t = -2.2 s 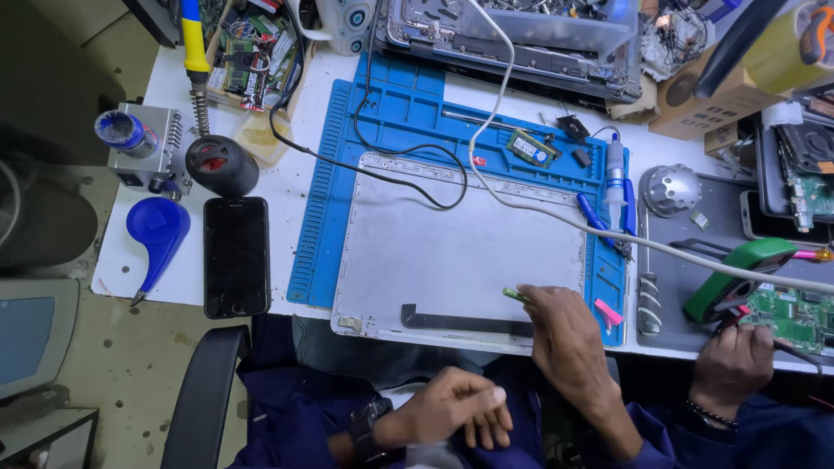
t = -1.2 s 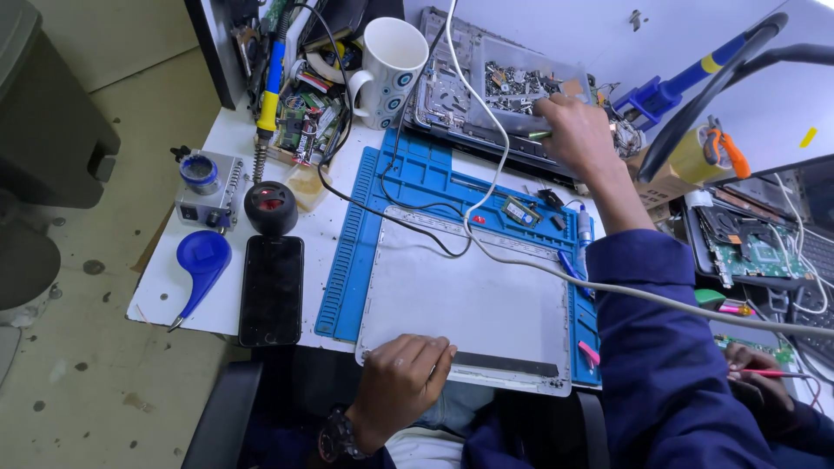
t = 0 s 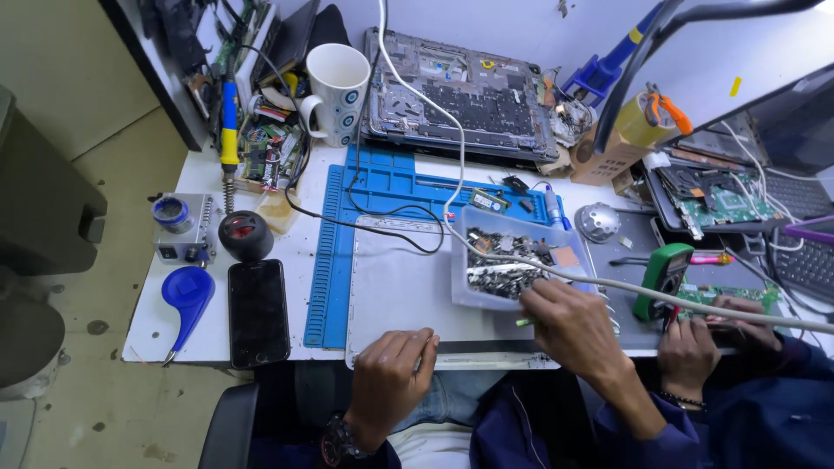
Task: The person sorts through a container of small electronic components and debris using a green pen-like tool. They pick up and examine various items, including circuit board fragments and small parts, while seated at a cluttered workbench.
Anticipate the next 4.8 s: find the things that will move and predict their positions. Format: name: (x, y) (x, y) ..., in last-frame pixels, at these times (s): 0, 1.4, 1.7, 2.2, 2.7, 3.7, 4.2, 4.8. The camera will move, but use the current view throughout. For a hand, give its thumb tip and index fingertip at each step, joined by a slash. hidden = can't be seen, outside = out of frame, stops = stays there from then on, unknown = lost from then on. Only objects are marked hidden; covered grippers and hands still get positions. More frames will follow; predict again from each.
green precision screwdriver: (526, 320) (595, 355) (561, 327) (551, 332) (549, 335) (559, 328) (499, 320) (502, 307)
clear plastic container of screws and parts: (517, 264) (501, 276) (497, 273) (495, 278) (492, 279) (478, 273) (458, 270) (455, 270)
left hand: (435, 340)/(432, 334) (520, 339)/(504, 314) (547, 348)/(524, 309) (501, 341)/(471, 323) (539, 354)/(513, 308) (505, 341)/(500, 324) (495, 337)/(490, 322) (493, 337)/(488, 322)
right hand: (529, 309)/(531, 308) (591, 363)/(569, 342) (560, 353)/(541, 324) (547, 352)/(530, 328) (542, 353)/(527, 331) (536, 316)/(538, 320) (506, 318)/(497, 313) (500, 301)/(489, 302)

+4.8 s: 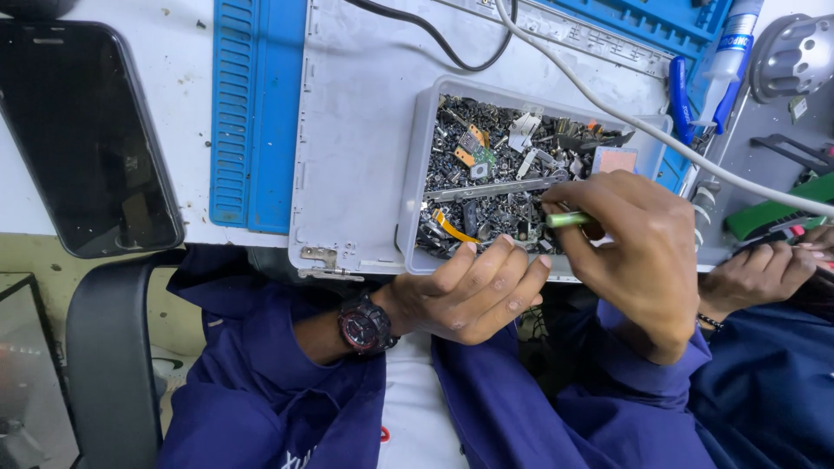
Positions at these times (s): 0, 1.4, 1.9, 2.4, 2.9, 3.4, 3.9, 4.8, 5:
green precision screwdriver: (568, 220) (541, 258) (529, 204) (516, 219) (573, 191) (524, 204) (531, 214) (582, 213) (612, 177)
clear plastic container of screws and parts: (528, 182) (537, 180) (529, 182) (529, 180) (527, 181) (525, 179) (534, 180) (531, 198) (550, 200)
small green circuit board with copper tabs: (477, 150) (500, 216) (509, 224) stops
left hand: (544, 300)/(541, 260) (537, 296)/(554, 262) (542, 294)/(550, 263) (529, 297)/(545, 261) (543, 280)/(541, 263) (535, 291)/(540, 262) (541, 297)/(553, 262) (565, 286)/(571, 270) (573, 296)/(580, 273)
right hand: (568, 207)/(549, 204) (542, 241)/(509, 230) (560, 173)/(501, 171) (534, 201)/(499, 196) (562, 178)/(547, 174) (523, 193)/(489, 187) (544, 200)/(496, 185) (598, 198)/(561, 197) (645, 169)/(597, 148)

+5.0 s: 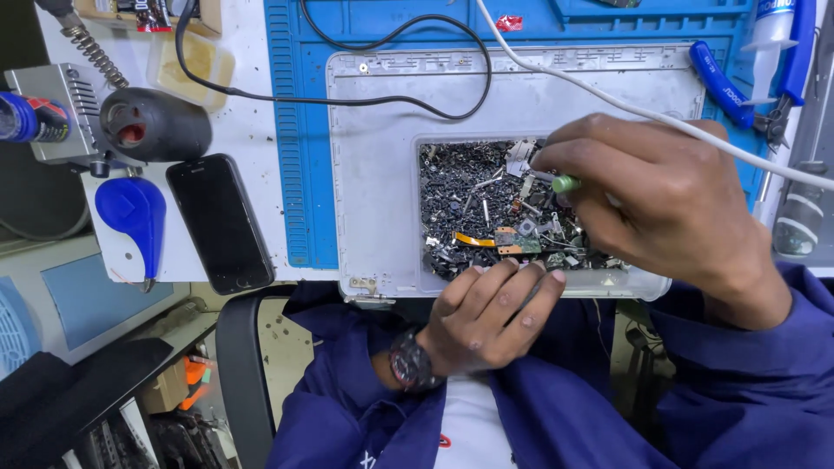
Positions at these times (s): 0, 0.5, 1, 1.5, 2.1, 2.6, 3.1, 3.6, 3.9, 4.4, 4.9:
green precision screwdriver: (567, 184) (534, 139) (529, 141) (524, 141) (533, 210) (544, 293) (564, 293) (576, 272) (556, 173) (551, 139) (567, 129)
tiny screw: hidden hidden hidden (492, 218) (473, 229) (503, 284) (513, 315) (526, 275) hidden hidden hidden
left hand: (549, 301)/(563, 279) (451, 202)/(470, 192) (440, 187)/(486, 157) (480, 212)/(491, 195) (461, 225)/(460, 208) (488, 275)/(465, 265) (487, 315)/(476, 321) (487, 304)/(469, 305) (493, 228)/(491, 186) (582, 292)/(552, 177) (545, 296)/(496, 226)
right hand: (602, 171)/(543, 161) (558, 130)/(540, 118) (551, 131)/(542, 126) (546, 136)/(535, 124) (544, 150)/(520, 125) (529, 279)/(508, 272) (519, 311)/(521, 305) (540, 280)/(536, 275) (553, 174)/(539, 165) (565, 134)/(553, 128) (561, 125)/(557, 126)

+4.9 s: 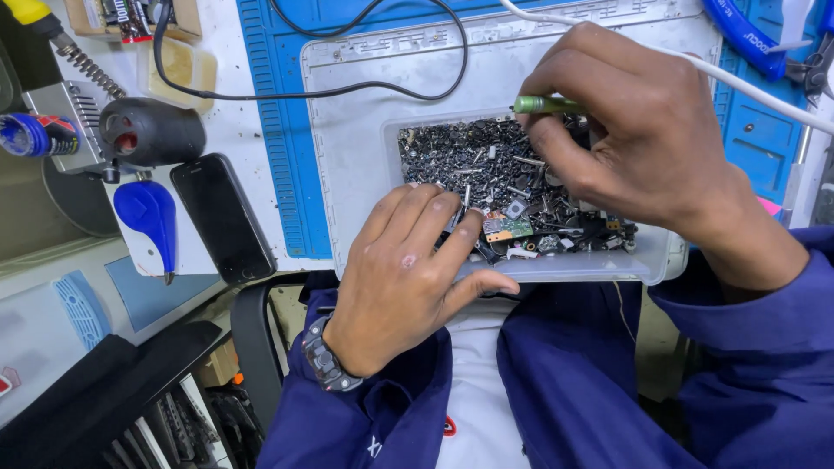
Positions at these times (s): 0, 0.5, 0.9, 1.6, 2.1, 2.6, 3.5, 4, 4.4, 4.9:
green precision screwdriver: (545, 106) (541, 111) (541, 112) (539, 113) (538, 120) (512, 175) (489, 195) (482, 196) (531, 177) (541, 176)
clear plastic container of screws and parts: (524, 193) (522, 195) (524, 191) (517, 190) (518, 190) (499, 178) (440, 193) (408, 212) (421, 220) (441, 213)
left hand: (523, 289)/(474, 215) (554, 286)/(514, 172) (540, 291)/(487, 202) (511, 293)/(465, 200) (523, 310)/(477, 202) (440, 232)/(441, 217) (390, 249)/(369, 229) (365, 260)/(358, 237) (380, 262)/(365, 240) (390, 254)/(373, 236)
right hand: (538, 102)/(533, 104) (542, 104)/(532, 107) (541, 109)/(531, 107) (532, 109)/(529, 113) (537, 108)/(529, 117) (520, 159)/(512, 155) (497, 183)/(482, 175) (487, 194)/(498, 184) (507, 208)/(510, 198) (511, 202)/(518, 194)

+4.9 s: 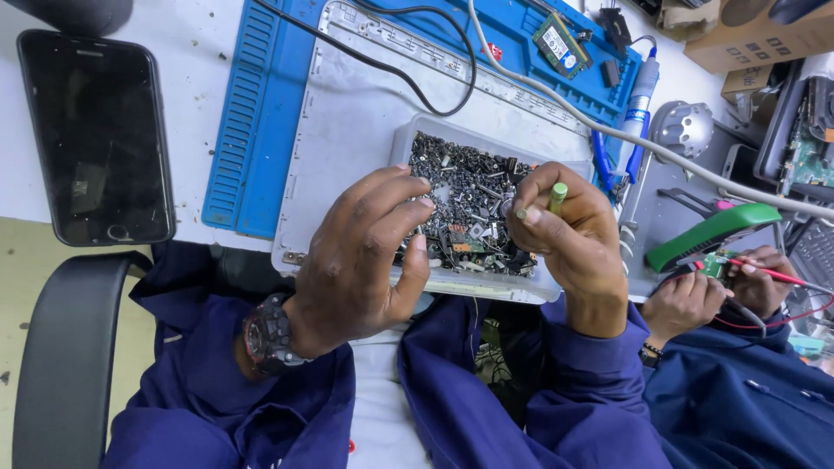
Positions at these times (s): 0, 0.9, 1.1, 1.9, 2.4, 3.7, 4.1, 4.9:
green precision screwdriver: (556, 198) (496, 262) (502, 270) (616, 216) (669, 326) (496, 230) (519, 238) (501, 216)
clear plastic container of screws and parts: (485, 206) (501, 197) (501, 197) (501, 197) (501, 197) (501, 173) stops
tiny screw: (519, 212) (466, 262) (473, 275) hidden hidden hidden hidden hidden
left hand: (418, 235)/(426, 210) (465, 257)/(454, 240) (475, 267)/(455, 234) (457, 237)/(449, 222) (416, 220)/(453, 206) (430, 206)/(451, 188) stops
right hand: (528, 213)/(523, 209) (477, 261)/(468, 260) (486, 267)/(480, 267) (613, 216)/(613, 212) (627, 310)/(593, 274) (511, 215)/(468, 205) (524, 220)/(495, 222) (516, 200)/(480, 182)

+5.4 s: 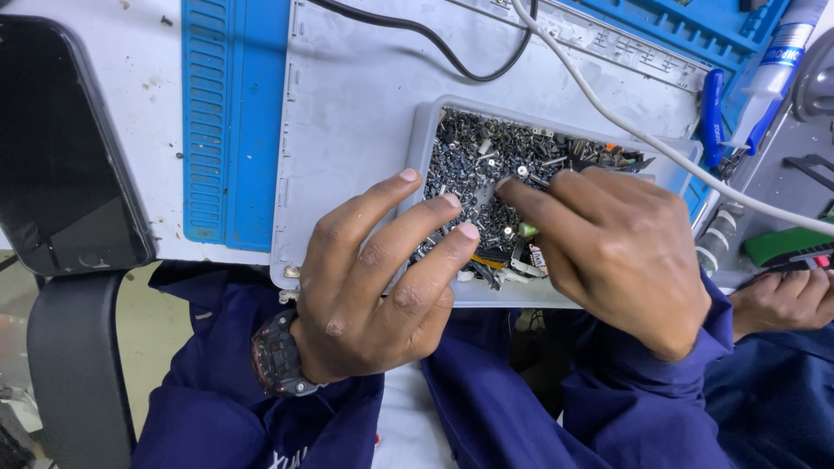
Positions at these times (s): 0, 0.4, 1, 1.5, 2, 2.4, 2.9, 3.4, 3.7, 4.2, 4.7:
green precision screwdriver: (529, 231) (522, 248) hidden hidden hidden hidden hidden hidden hidden hidden hidden
clear plastic container of screws and parts: (541, 207) (527, 207) stops
left hand: (437, 263)/(467, 230) (430, 258)/(463, 232) (442, 247)/(461, 232) (454, 248)/(461, 229) (445, 248)/(461, 228) (453, 243)/(463, 230) (443, 246)/(462, 232) (440, 248)/(462, 232) (448, 248)/(464, 235) (442, 251)/(463, 234) (438, 249)/(461, 235)
right hand: (548, 203)/(511, 191) (540, 221)/(501, 212) (575, 187)/(534, 175) (528, 224)/(528, 242) (531, 225)/(508, 229) (539, 221)/(511, 215) (548, 232)/(530, 243) (549, 213)/(537, 233) (537, 226)/(521, 230) (579, 192)/(529, 175) (522, 174)/(515, 182)

